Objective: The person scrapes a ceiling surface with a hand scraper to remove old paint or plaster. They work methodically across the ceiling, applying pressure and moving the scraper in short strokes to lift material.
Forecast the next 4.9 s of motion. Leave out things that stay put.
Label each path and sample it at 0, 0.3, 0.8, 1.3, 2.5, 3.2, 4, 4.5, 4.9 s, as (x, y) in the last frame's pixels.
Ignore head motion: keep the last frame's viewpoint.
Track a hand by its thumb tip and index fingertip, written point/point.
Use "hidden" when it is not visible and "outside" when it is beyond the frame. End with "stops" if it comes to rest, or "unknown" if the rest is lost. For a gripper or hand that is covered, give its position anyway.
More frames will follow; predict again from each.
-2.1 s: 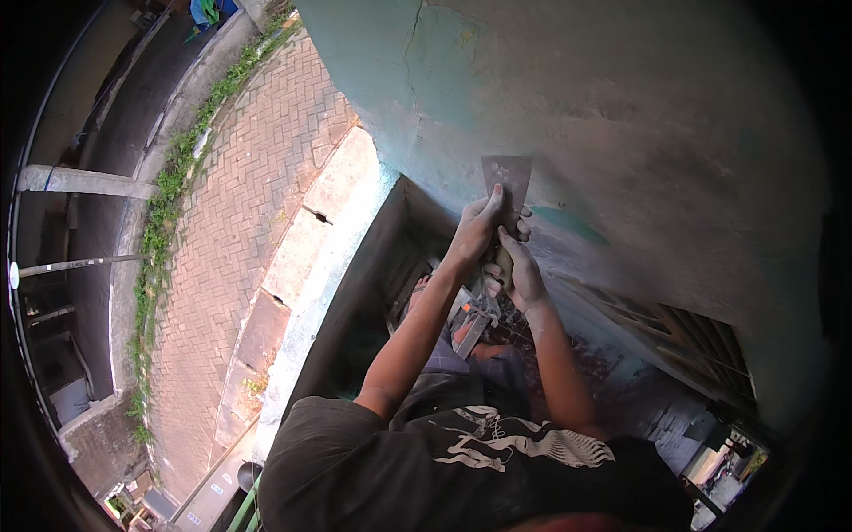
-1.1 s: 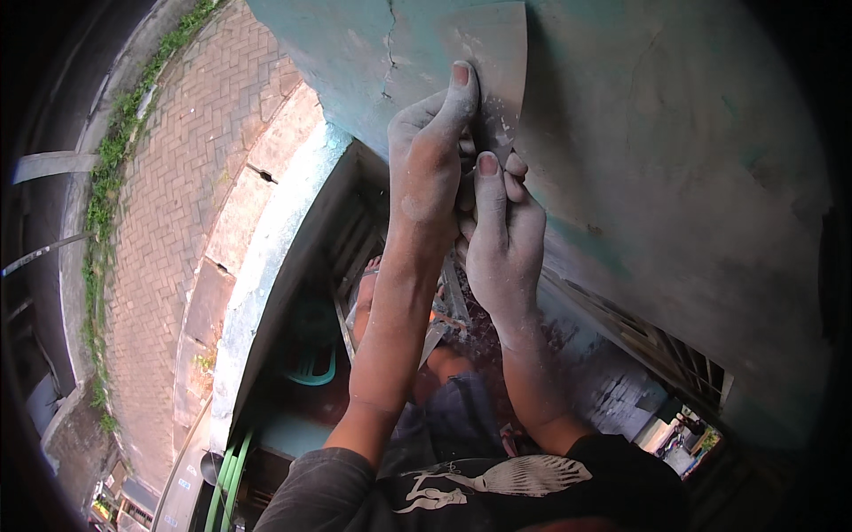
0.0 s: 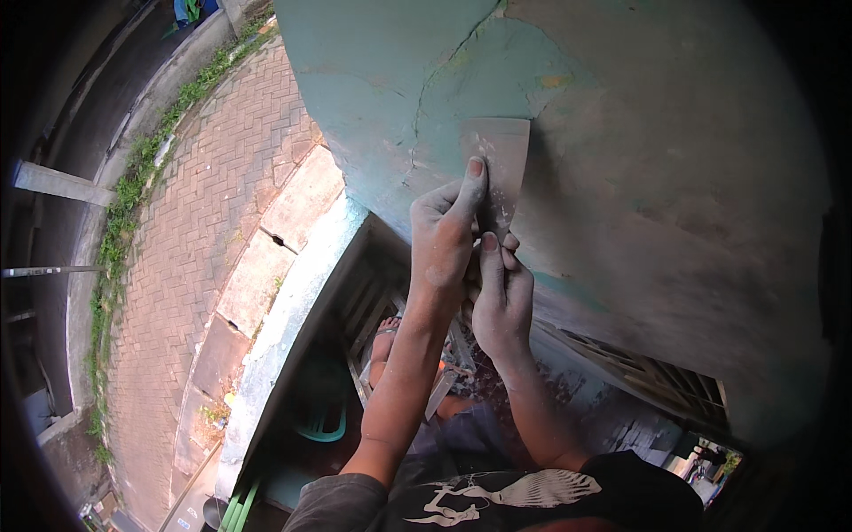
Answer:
metal hand scraper: (497, 190) (564, 226) (515, 100) (594, 212) (541, 171) (535, 131) (654, 157) (716, 131) (769, 167)
left hand: (476, 161)/(501, 209) (540, 180)/(549, 234) (485, 75)/(528, 151) (560, 149)/(577, 216) (500, 118)/(534, 189) (489, 60)/(525, 146) (648, 54)/(643, 169) (748, 80)/(714, 173) unknown
right hand: (490, 238)/(477, 268) (534, 253)/(508, 286) (530, 203)/(493, 214) (569, 251)/(522, 263) (541, 229)/(500, 268) (544, 175)/(508, 237) (634, 218)/(556, 251) (691, 241)/(597, 224) (759, 224)/(696, 278)

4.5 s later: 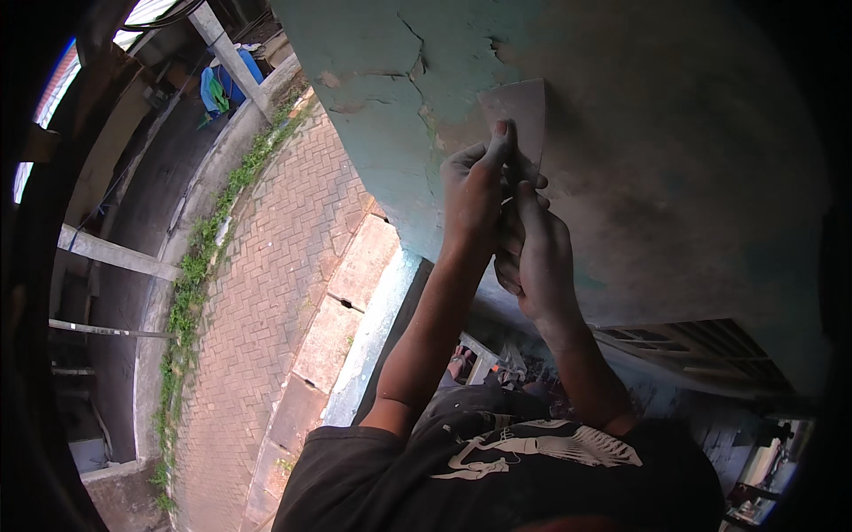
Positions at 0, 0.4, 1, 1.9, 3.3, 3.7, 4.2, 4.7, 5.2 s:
metal hand scraper: (522, 146) (538, 147) (517, 133) (523, 208) (593, 117) (589, 88) (613, 112) (555, 12) (546, 41)
left hand: (510, 122)/(524, 165) (516, 110)/(533, 152) (500, 112)/(520, 155) (507, 189)/(528, 215) (578, 108)/(598, 144) (569, 67)/(587, 119) (589, 69)/(603, 131) (536, 15)/(552, 43) (498, 8)/(525, 48)
right hand: (531, 196)/(497, 208) (538, 173)/(515, 208) (525, 177)/(505, 214) (538, 237)/(523, 272) (614, 175)/(585, 205) (607, 154)/(576, 193) (621, 157)/(594, 195) (603, 84)/(577, 133) (572, 85)/(545, 132)

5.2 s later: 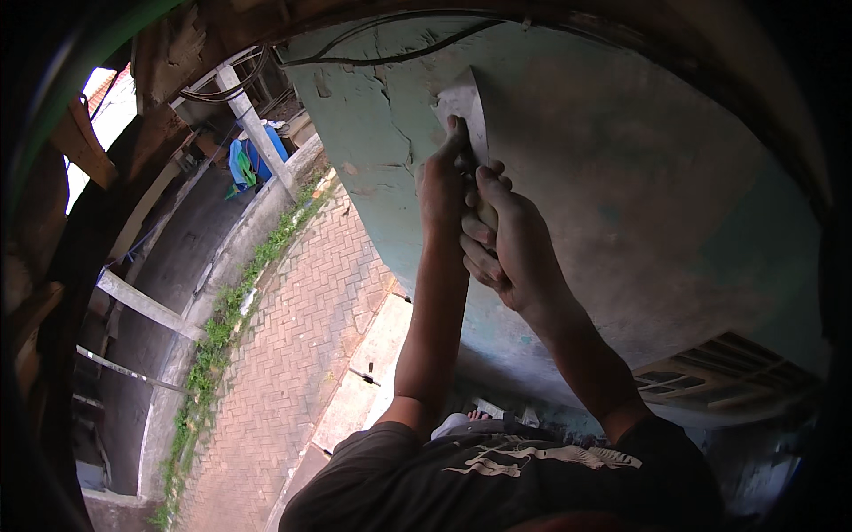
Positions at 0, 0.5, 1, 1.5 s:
metal hand scraper: (470, 133) (429, 105) (505, 177) (528, 190)
left hand: (441, 115)/(468, 138) (418, 104)/(450, 132) (496, 156)/(514, 191) (512, 158)/(525, 199)
right hand: (481, 161)/(466, 196) (454, 147)/(440, 179) (524, 213)/(506, 245) (539, 215)/(519, 249)

